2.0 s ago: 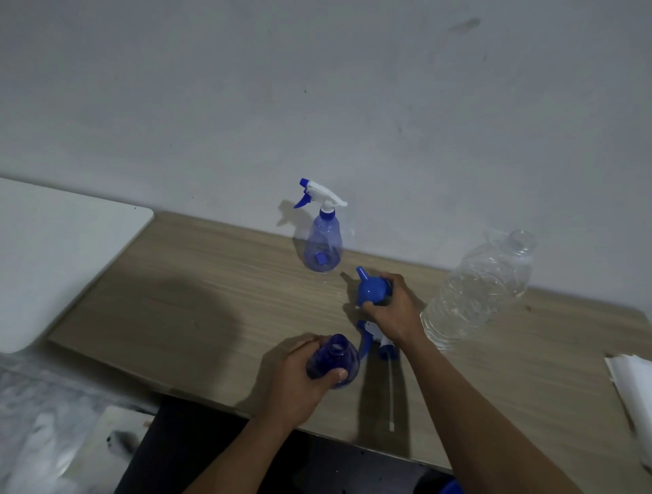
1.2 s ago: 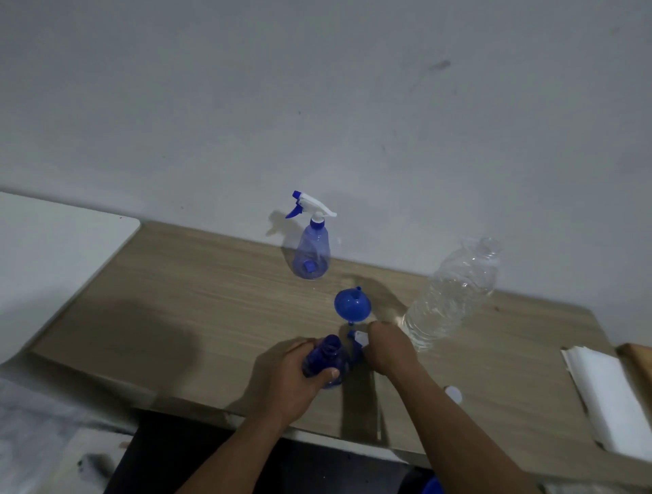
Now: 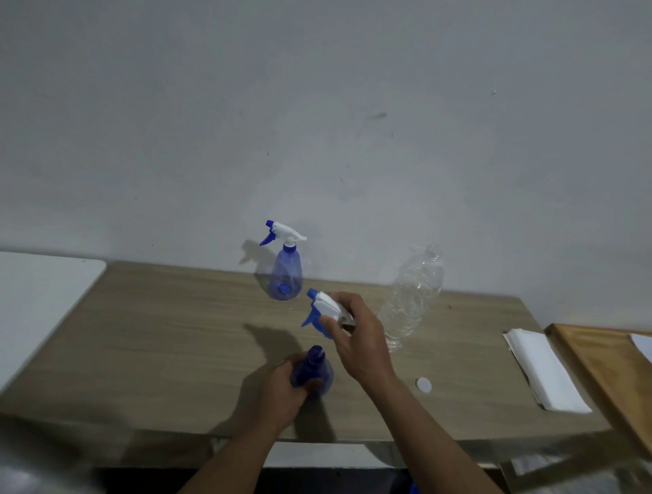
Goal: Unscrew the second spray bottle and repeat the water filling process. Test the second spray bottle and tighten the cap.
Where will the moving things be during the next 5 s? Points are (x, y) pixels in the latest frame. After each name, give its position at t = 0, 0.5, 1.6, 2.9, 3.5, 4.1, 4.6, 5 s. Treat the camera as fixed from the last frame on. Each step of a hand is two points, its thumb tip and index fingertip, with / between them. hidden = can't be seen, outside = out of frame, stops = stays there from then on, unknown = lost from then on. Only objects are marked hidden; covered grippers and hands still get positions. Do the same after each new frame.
round blue spray bottle: (313, 373) (308, 377) (303, 373) (303, 374) (310, 386) (332, 421) (323, 459) (329, 465)
white and blue trigger spray head: (326, 307) (301, 339) (317, 339) (320, 339) (331, 340) (303, 348) (273, 384) (276, 389)
left hand: (318, 382)/(314, 359) (319, 381)/(314, 360) (307, 381)/(311, 361) (305, 380)/(308, 358) (310, 391)/(309, 374) (239, 383)/(208, 364) (198, 399)/(161, 376) (194, 401)/(158, 374)
right hand: (324, 316)/(328, 300) (315, 352)/(306, 320) (313, 359)/(315, 353) (308, 353)/(317, 349) (313, 357)/(333, 333) (296, 364)/(299, 368) (258, 399)/(270, 398) (265, 411)/(268, 407)

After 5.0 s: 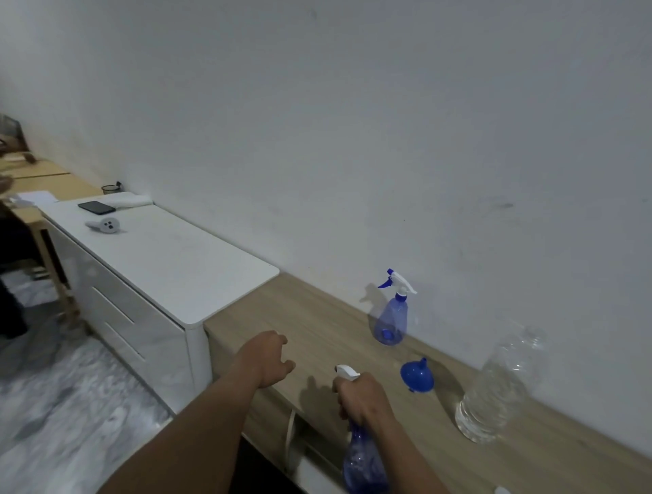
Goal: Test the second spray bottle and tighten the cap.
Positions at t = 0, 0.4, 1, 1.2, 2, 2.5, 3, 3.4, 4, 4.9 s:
round blue spray bottle: (365, 465) (371, 464) (376, 466) (378, 462) (339, 334) (349, 316) (351, 311) stops
white and blue trigger spray head: (347, 373) (346, 372) (352, 373) (355, 372) (340, 288) (350, 280) (355, 276) stops
left hand: (296, 358)/(284, 333) (295, 360)/(282, 335) (294, 362)/(281, 339) (295, 361)/(283, 338) (338, 341)/(338, 325) (341, 314)/(348, 299) (347, 309)/(350, 292) (342, 312)/(343, 305) (434, 364)/(439, 348) (522, 405)/(503, 357)
right hand: (334, 384)/(338, 392) (334, 386)/(338, 395) (340, 387)/(343, 394) (343, 383)/(347, 390) (343, 292)/(345, 279) (354, 282)/(355, 272) (360, 287)/(367, 269) (369, 301)/(371, 304) (472, 427)/(487, 437) (552, 431)/(559, 445)

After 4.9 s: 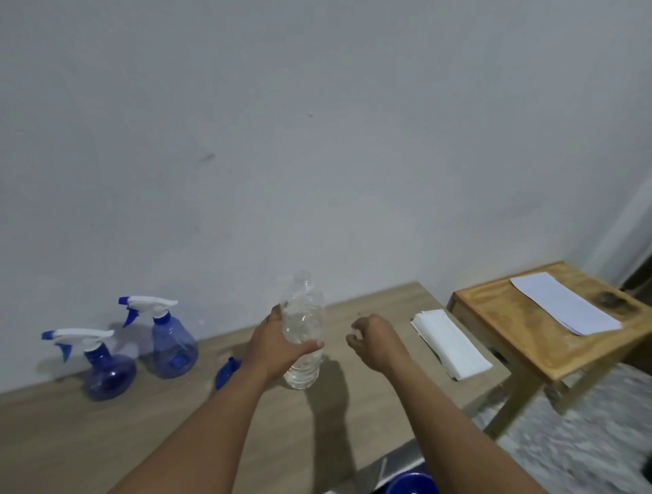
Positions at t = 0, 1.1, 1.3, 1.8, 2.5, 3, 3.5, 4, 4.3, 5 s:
small blue funnel: (226, 373) (226, 373) (226, 373) (226, 373) (226, 373) (242, 369) (243, 366) (238, 342) (237, 341) (229, 344)
clear plastic water bottle: (303, 332) (303, 329) (303, 329) (302, 330) (302, 327) (304, 323) (297, 312) (279, 288) (277, 287) (308, 317)
white bottle cap: hidden (303, 272) (304, 274) (301, 275) (302, 274) (303, 275) (298, 263) (277, 240) (276, 241) (268, 245)
left hand: (325, 343)/(291, 307) (324, 338)/(290, 306) (326, 337)/(290, 305) (325, 337)/(288, 305) (310, 356)/(278, 314) (261, 377)/(228, 352) (250, 372)/(231, 355) (246, 346)/(230, 334) (245, 344)/(220, 329) (314, 332)/(310, 325)
right hand: (349, 338)/(357, 343) (301, 274)/(303, 268) (293, 273)/(316, 269) (291, 274)/(306, 268) (291, 301)/(314, 260) (288, 360)/(309, 321) (283, 345)/(304, 316) (268, 314)/(288, 290) (264, 318)/(286, 288) (360, 332)/(369, 322)

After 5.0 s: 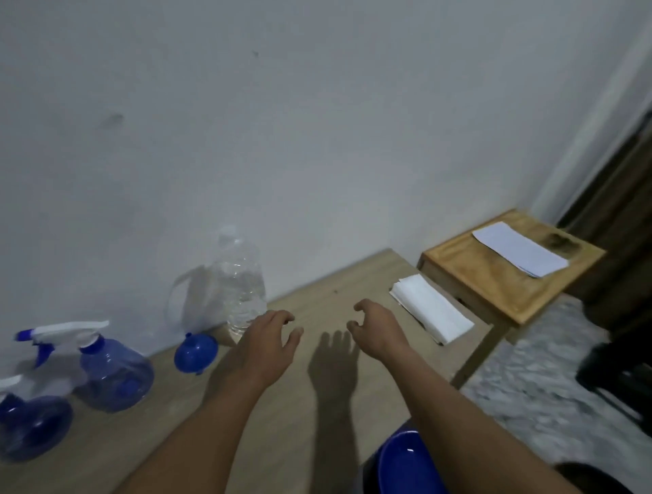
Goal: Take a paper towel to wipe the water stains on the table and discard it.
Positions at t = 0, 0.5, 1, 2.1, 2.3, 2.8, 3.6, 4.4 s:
white paper towel sheet: hidden (433, 297) (442, 311) (440, 312) (440, 312) (439, 310) (449, 295) (461, 277)
left hand: (298, 328)/(292, 320) (406, 297)/(401, 287) (436, 292)/(436, 285) (435, 295)/(436, 288) (441, 289)/(443, 284) (447, 281)/(450, 281) (448, 251)/(448, 254) (450, 228)/(450, 231)
right hand: (349, 319)/(357, 306) (449, 319)/(452, 314) (463, 316)/(463, 312) (462, 306)/(460, 308) (460, 302)/(458, 302) (458, 290)/(458, 294) (477, 270)/(471, 276) (509, 253)/(495, 254)

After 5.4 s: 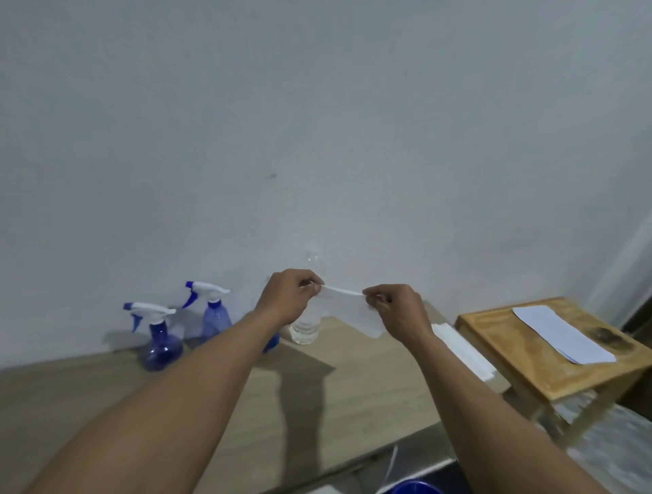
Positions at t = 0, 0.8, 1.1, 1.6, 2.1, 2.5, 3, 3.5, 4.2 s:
white paper towel sheet: (346, 309) (105, 389) (63, 440) (78, 447) (81, 439) (100, 431) (176, 412) (234, 389) (295, 379)
left hand: (318, 286)/(323, 288) (61, 374)/(70, 371) (36, 387)/(44, 386) (65, 398)/(73, 383) (66, 429)/(74, 399) (86, 423)/(88, 397) (164, 406)/(158, 388) (226, 384)/(214, 366) (291, 378)/(275, 361)
right hand: (372, 299)/(364, 295) (142, 377)/(138, 376) (111, 394)/(110, 394) (114, 400)/(118, 375) (86, 421)/(115, 392) (104, 419)/(129, 389) (181, 406)/(194, 376) (238, 383)/(245, 359) (301, 377)/(302, 355)

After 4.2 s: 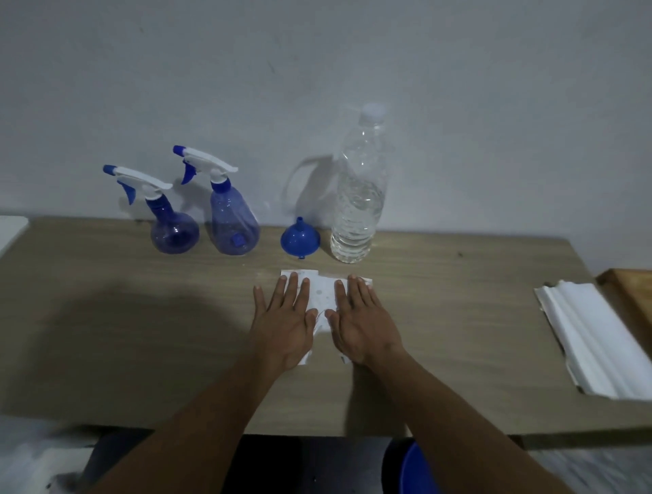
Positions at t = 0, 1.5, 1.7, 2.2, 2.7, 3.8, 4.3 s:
white paper towel sheet: (322, 308) (103, 338) (62, 342) (92, 364) (249, 375) (448, 427) outside
left hand: (313, 307)/(304, 276) (86, 338)/(88, 301) (32, 347)/(50, 309) (64, 385)/(63, 353) (230, 396)/(216, 354) (441, 420)/(435, 413) outside
right hand: (331, 307)/(341, 278) (104, 337)/(143, 305) (60, 344)/(101, 309) (105, 373)/(133, 347) (272, 386)/(281, 361) (479, 422)/(463, 410) outside

